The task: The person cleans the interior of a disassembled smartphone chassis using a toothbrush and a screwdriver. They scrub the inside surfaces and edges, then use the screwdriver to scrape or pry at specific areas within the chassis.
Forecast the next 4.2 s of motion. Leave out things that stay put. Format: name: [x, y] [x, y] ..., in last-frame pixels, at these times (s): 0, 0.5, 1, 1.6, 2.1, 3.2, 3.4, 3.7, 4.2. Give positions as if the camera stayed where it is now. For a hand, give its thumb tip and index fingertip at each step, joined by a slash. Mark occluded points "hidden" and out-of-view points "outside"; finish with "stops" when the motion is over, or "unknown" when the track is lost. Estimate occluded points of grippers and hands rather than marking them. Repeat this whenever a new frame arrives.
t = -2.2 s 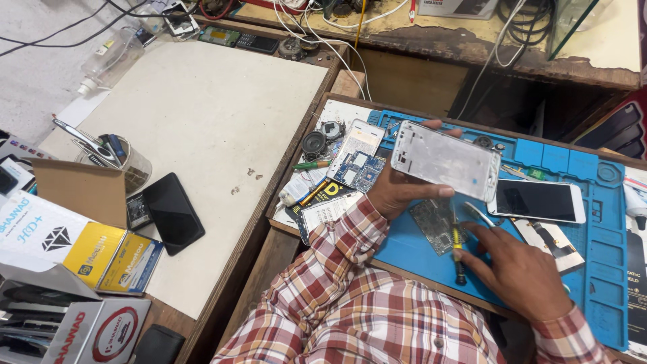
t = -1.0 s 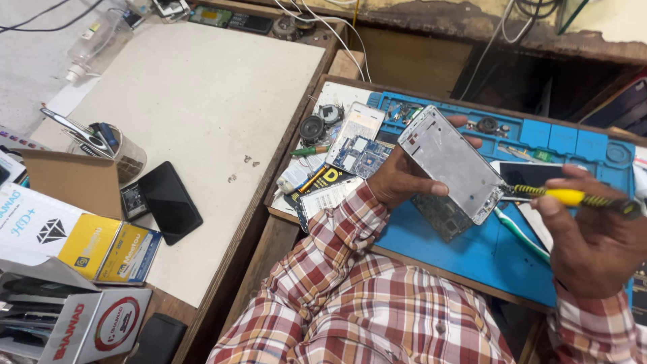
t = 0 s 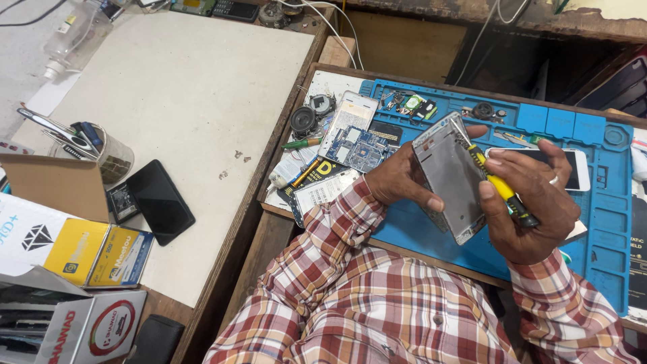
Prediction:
silver smartphone chassis: [452, 178] [450, 166] [420, 127] [412, 116] [411, 122] [451, 166] [454, 166] [454, 167] [432, 135]
yellow and black screwdriver: [497, 183] [490, 178] [484, 174] [490, 184] [500, 192] [513, 166] [494, 191] [508, 189] [529, 160]
left hand: [441, 212]/[472, 132] [448, 204]/[466, 119] [426, 163]/[417, 81] [417, 144]/[413, 84] [405, 149]/[422, 87] [429, 192]/[467, 142] [438, 193]/[470, 152] [434, 200]/[471, 147] [433, 171]/[438, 97]
right hand: [485, 181]/[492, 166] [475, 180]/[483, 165] [469, 177]/[474, 165] [481, 187]/[478, 177] [503, 193]/[483, 183] [501, 173]/[511, 151] [480, 194]/[490, 171] [494, 187]/[505, 164] [515, 175]/[511, 160]

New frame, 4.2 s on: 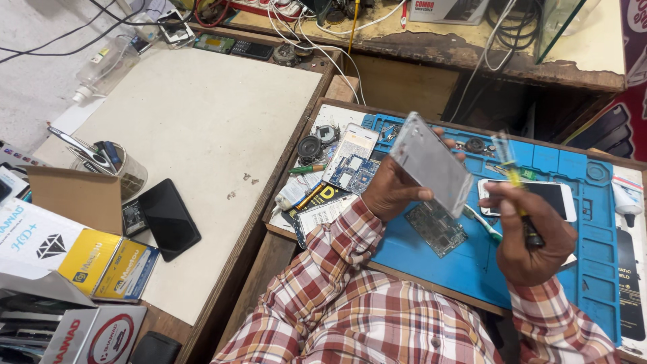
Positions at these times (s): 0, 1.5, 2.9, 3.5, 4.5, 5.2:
silver smartphone chassis: [431, 165] [441, 181] [451, 178] [469, 159] [449, 185] [449, 190]
yellow and black screwdriver: [518, 190] [498, 170] [510, 173] [508, 175] [502, 193] [503, 192]
left hand: [432, 197]/[436, 132] [271, 96]/[202, 55] [231, 95]/[160, 44] [456, 151]/[469, 101] [435, 129]/[490, 137] [442, 131]/[497, 146]
right hand: [506, 203]/[502, 189] [445, 226]/[481, 171] [454, 223]/[492, 173] [463, 210]/[494, 166] [501, 207]/[498, 186] [496, 201]/[502, 181]

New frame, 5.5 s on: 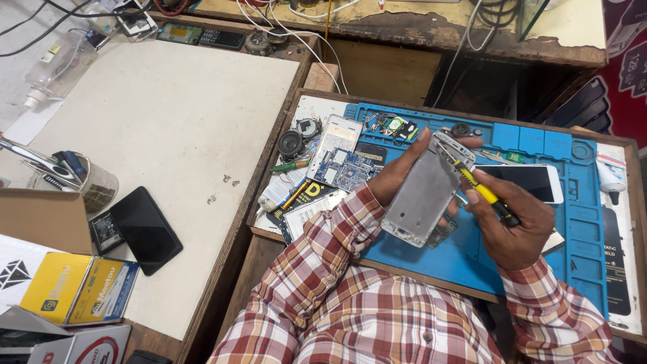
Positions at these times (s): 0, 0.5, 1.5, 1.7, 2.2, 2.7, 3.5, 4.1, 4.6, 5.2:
silver smartphone chassis: [428, 189] [429, 191] [428, 193] [433, 196] [431, 193] [430, 192] [432, 193] [435, 192] [436, 185] [435, 174]
yellow and black screwdriver: [480, 187] [483, 188] [482, 190] [485, 188] [486, 191] [485, 191] [487, 191] [490, 192] [495, 187] [491, 181]
left hand: [421, 128]/[478, 143] [423, 131]/[480, 146] [422, 129]/[480, 149] [428, 133]/[485, 155] [424, 129]/[481, 148] [421, 131]/[483, 145] [424, 130]/[480, 146] [432, 141]/[480, 139] [434, 143]/[466, 126] [429, 136]/[455, 114]
right hand: [471, 195]/[478, 174] [476, 194]/[482, 174] [472, 197]/[478, 176] [475, 196]/[481, 176] [475, 196]/[481, 177] [475, 196]/[481, 176] [477, 195]/[485, 176] [480, 195]/[487, 175] [487, 187]/[495, 169] [485, 186]/[489, 168]

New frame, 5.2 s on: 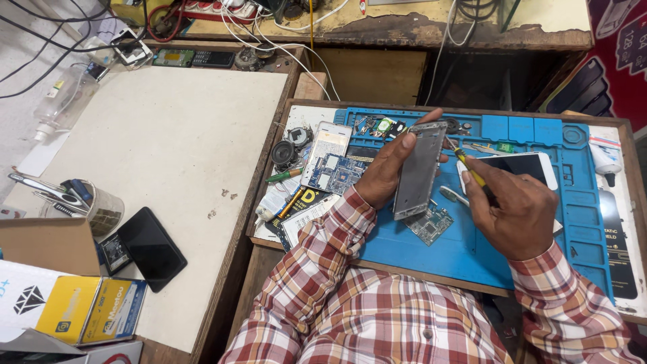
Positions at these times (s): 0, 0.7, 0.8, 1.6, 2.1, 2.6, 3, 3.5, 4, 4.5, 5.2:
silver smartphone chassis: [420, 171] [418, 168] [417, 167] [402, 161] [417, 170] [421, 176] [425, 181] [432, 188] [428, 183] [418, 176] [421, 176]
yellow and black screwdriver: [474, 173] [480, 171] [478, 170] [446, 218] [438, 209] [444, 198] [458, 189] [497, 170] [457, 183] [475, 180] [479, 178]
left hand: [408, 134]/[434, 111] [400, 131]/[441, 134] [404, 134]/[440, 133] [380, 120]/[425, 116] [393, 125]/[437, 112] [396, 123]/[448, 128] [410, 131]/[453, 135] [422, 137]/[467, 144] [415, 131]/[459, 136] [396, 127]/[444, 122] [400, 129]/[447, 122]
right hand: [468, 178]/[470, 160] [473, 172]/[478, 153] [472, 173]/[477, 154] [426, 224]/[426, 212] [434, 208]/[419, 213] [449, 197]/[432, 198] [467, 187]/[448, 186] [510, 176]/[493, 166] [445, 196]/[447, 182] [461, 183]/[464, 176] [469, 180]/[471, 173]

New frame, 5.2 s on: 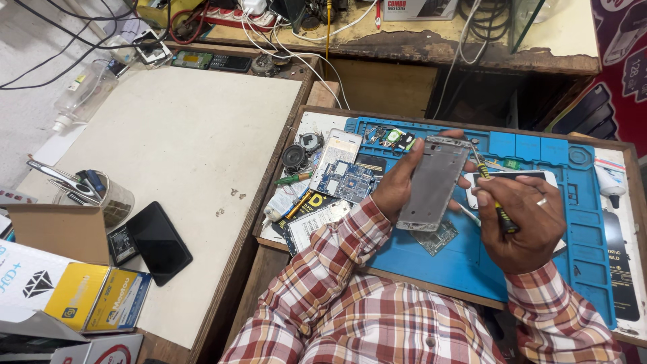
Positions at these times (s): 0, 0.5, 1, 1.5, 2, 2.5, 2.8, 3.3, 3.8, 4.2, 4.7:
silver smartphone chassis: [433, 185] [438, 193] [401, 161] [392, 157] [394, 157] [391, 156] [413, 167] [435, 188] [433, 184] [441, 194] [434, 181]
yellow and black screwdriver: [490, 189] [475, 205] [431, 223] [439, 215] [464, 199] [438, 212] [450, 193] [475, 193] [491, 185] [481, 195] [500, 185]
left hand: [414, 138]/[460, 134] [423, 147]/[471, 146] [364, 128]/[406, 103] [353, 126]/[389, 99] [359, 126]/[394, 101] [351, 123]/[384, 102] [381, 125]/[420, 112] [421, 138]/[463, 139] [417, 134]/[461, 131] [432, 145]/[472, 144] [412, 133]/[455, 127]
right hand: [480, 191]/[482, 184] [472, 211]/[465, 197] [428, 228]/[416, 219] [442, 215]/[428, 219] [466, 194]/[453, 197] [428, 217]/[430, 213] [438, 204]/[439, 196] [461, 195]/[460, 193] [479, 186]/[479, 184] [471, 200]/[470, 195] [490, 184]/[492, 178]

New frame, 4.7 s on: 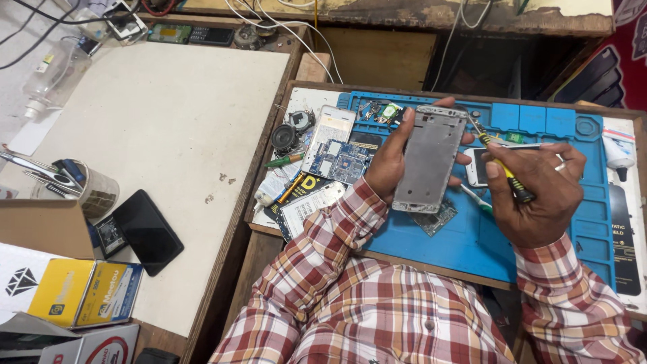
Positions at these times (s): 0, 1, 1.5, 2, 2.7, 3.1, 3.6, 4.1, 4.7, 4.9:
silver smartphone chassis: [430, 160] [406, 143] [380, 131] [393, 137] [435, 170] [439, 176] [429, 164] [435, 167] [437, 170] [441, 173]
yellow and black screwdriver: [500, 163] [461, 186] [457, 189] [440, 203] [481, 171] [500, 165] [498, 162] [532, 167] [525, 167] [499, 181]
left hand: [405, 109]/[452, 101] [372, 103]/[411, 82] [336, 105]/[367, 73] [348, 103]/[387, 79] [419, 116]/[470, 117] [428, 120]/[478, 123] [409, 113]/[453, 106] [425, 125]/[464, 116] [433, 131]/[469, 119] [440, 133]/[474, 123]
right hand: [490, 161]/[493, 155] [452, 186]/[451, 182] [450, 189]/[445, 185] [437, 205]/[426, 198] [491, 174]/[478, 164] [496, 172]/[492, 158] [487, 163]/[491, 153] [528, 160]/[525, 152] [515, 164]/[514, 155] [492, 177]/[493, 166]

